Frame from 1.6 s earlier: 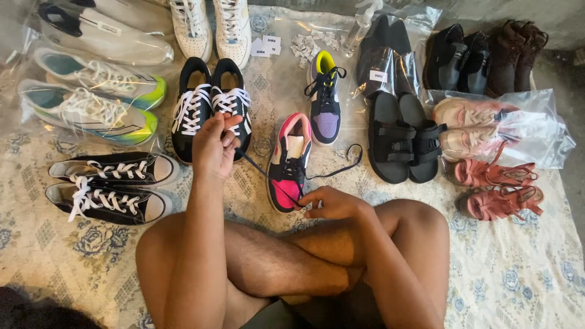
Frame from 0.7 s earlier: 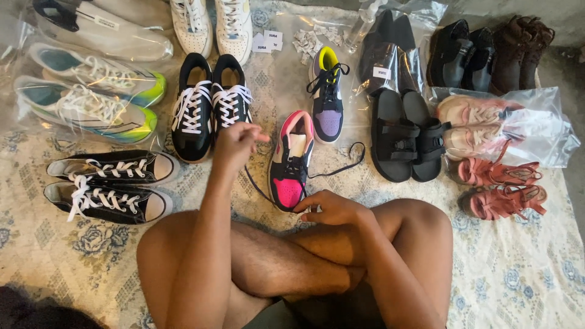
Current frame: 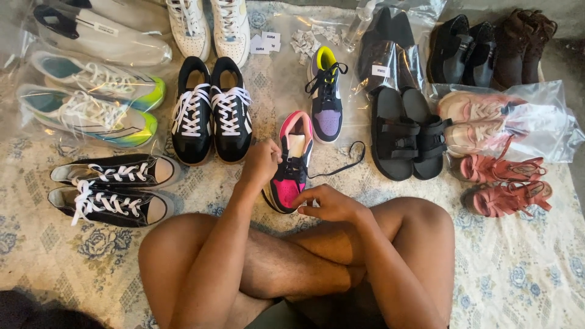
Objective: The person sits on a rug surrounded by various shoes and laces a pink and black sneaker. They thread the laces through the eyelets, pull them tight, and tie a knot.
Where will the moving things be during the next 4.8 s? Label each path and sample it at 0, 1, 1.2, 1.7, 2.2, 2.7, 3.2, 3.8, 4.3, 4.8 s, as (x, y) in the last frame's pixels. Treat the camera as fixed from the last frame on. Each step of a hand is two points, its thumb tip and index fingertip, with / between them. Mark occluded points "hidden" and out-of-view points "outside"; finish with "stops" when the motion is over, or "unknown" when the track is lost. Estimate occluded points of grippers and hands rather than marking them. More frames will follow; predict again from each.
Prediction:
black shoelace: (292, 170) (292, 169) (291, 166) (290, 169) (293, 168) (300, 164) (300, 160) (304, 159) (303, 160) (300, 164)
left hand: (277, 155)/(279, 157) (284, 156)/(283, 155) (285, 157)/(283, 154) (291, 152)/(282, 152) (291, 152)/(282, 150) (274, 122)/(273, 124) (290, 149)/(280, 119) (294, 148)/(279, 126) (294, 149)/(291, 131) (275, 157)/(297, 131)
right hand: (301, 209)/(293, 208) (310, 163)/(307, 160) (295, 157)/(295, 154) (292, 156)/(293, 156) (305, 151)/(303, 151) (338, 161)/(336, 158) (340, 160)/(339, 156) (400, 150)/(402, 143) (495, 147)/(492, 144) (340, 140)/(332, 138)

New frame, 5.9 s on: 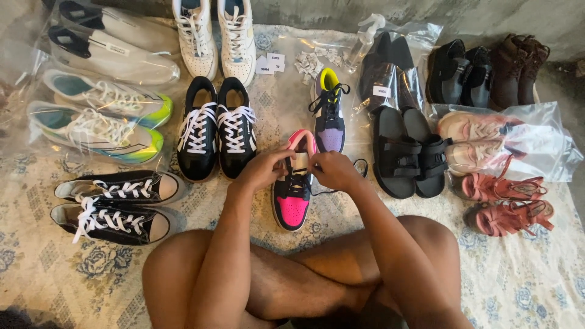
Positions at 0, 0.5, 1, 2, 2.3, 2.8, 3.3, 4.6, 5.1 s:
left hand: (290, 172)/(300, 151) (282, 179)/(296, 156) (282, 179)/(293, 156) (265, 170)/(269, 164) (266, 180)/(259, 178) (297, 180)/(289, 180) (300, 184)/(299, 183) (310, 184)/(288, 147) (309, 178)/(284, 148)
right hand: (314, 170)/(313, 172) (324, 176)/(325, 177) (365, 180)/(363, 182) (246, 219)/(238, 198) (291, 201)/(296, 204) (307, 182)/(314, 184) (304, 179)/(307, 180) (300, 156)/(304, 156) (298, 155)/(298, 154)

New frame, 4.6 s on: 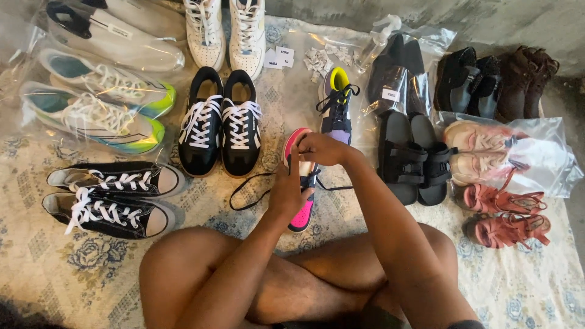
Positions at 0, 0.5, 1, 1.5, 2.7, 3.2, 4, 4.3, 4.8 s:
black shoelace: (307, 184) (307, 184) (307, 184) (303, 187) (316, 181) (347, 182) (305, 185) stops
left hand: (311, 187)/(291, 148) (310, 181)/(286, 149) (304, 179)/(285, 172) (298, 184)/(295, 182) (309, 156)/(310, 169) (277, 167)/(288, 178) (254, 186)/(232, 173) (294, 183)/(279, 178) (289, 181)/(283, 181)
right hand: (303, 158)/(306, 159) (300, 156)/(300, 155) (312, 172)/(320, 160) (308, 183)/(318, 174) (369, 157)/(362, 177) (479, 155)/(454, 175) (334, 184)/(345, 189) (307, 192)/(317, 183) (313, 189)/(315, 191)

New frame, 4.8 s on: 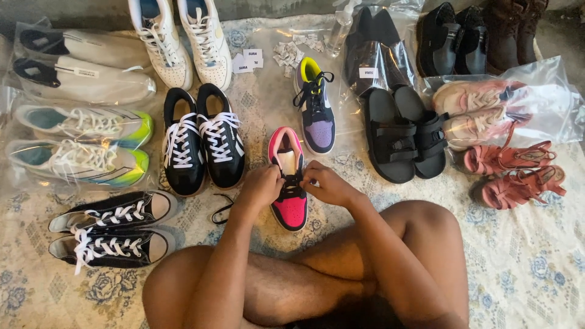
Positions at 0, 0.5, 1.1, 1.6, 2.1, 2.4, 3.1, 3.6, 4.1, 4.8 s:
pink and black sneaker: (288, 179) (289, 180) (289, 180) (289, 180) (289, 180) (289, 180) (290, 180) (291, 179) (291, 178) (301, 177)
black shoelace: (291, 186) (292, 182) (294, 178) (294, 179) (293, 188) (296, 190) (299, 180) (306, 177) (304, 182) (309, 186)
left hand: (282, 182)/(276, 183) (279, 179)/(274, 185) (275, 174)/(275, 183) (271, 165)/(275, 178) (271, 156)/(278, 169) (304, 168)/(307, 174) (298, 172)/(300, 171) (290, 184)/(289, 189) (291, 195)/(285, 170) (316, 203)/(307, 215)
right hand: (304, 186)/(306, 187) (322, 183)/(327, 188) (361, 161)/(373, 179) (386, 168)/(391, 186) (358, 194)/(371, 199) (298, 180)/(306, 175) (308, 161)/(302, 160) (347, 138)/(342, 144) (381, 132)/(373, 134) (337, 145)/(331, 144)

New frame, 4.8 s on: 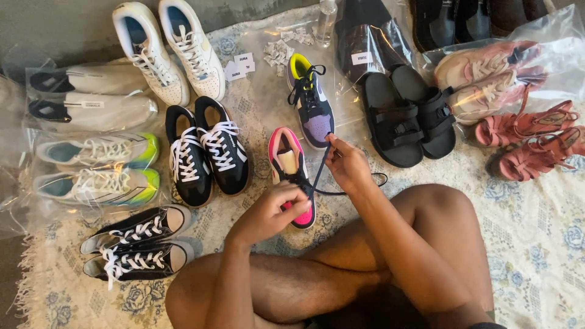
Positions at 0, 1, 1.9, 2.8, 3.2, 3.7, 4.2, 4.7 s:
left hand: (310, 201)/(303, 214) (290, 195)/(290, 201) (292, 169)/(295, 165) (300, 168)/(301, 160) (301, 168)/(302, 159) (289, 162)/(291, 161) (283, 158)/(280, 154) (279, 160)/(280, 156)
right hand: (333, 137)/(328, 137) (326, 150)/(322, 144) (306, 158)/(311, 151) (304, 165)/(306, 161) (308, 161)/(310, 156) (298, 163)/(301, 153) (322, 198)/(328, 193) (352, 172)/(350, 172)

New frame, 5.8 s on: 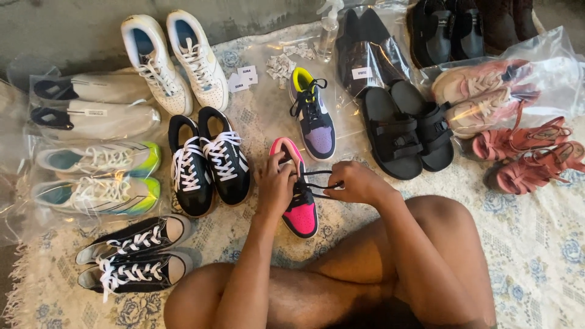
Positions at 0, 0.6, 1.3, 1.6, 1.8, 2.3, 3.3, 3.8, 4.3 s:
left hand: (295, 178)/(293, 173) (251, 169)/(249, 167) (296, 174)/(292, 170) (278, 168)/(275, 167) (275, 172)/(273, 170) (265, 182)/(264, 190) (295, 175)/(288, 170) (281, 175)/(280, 175) (284, 175)/(283, 176)
right hand: (329, 193)/(334, 190) (317, 194)/(323, 187) (314, 191)/(317, 188) (311, 190)/(313, 187) (307, 187)/(309, 183) (308, 184)/(312, 181) (307, 191)/(304, 173) (305, 195)/(303, 175) (299, 192)/(288, 168)

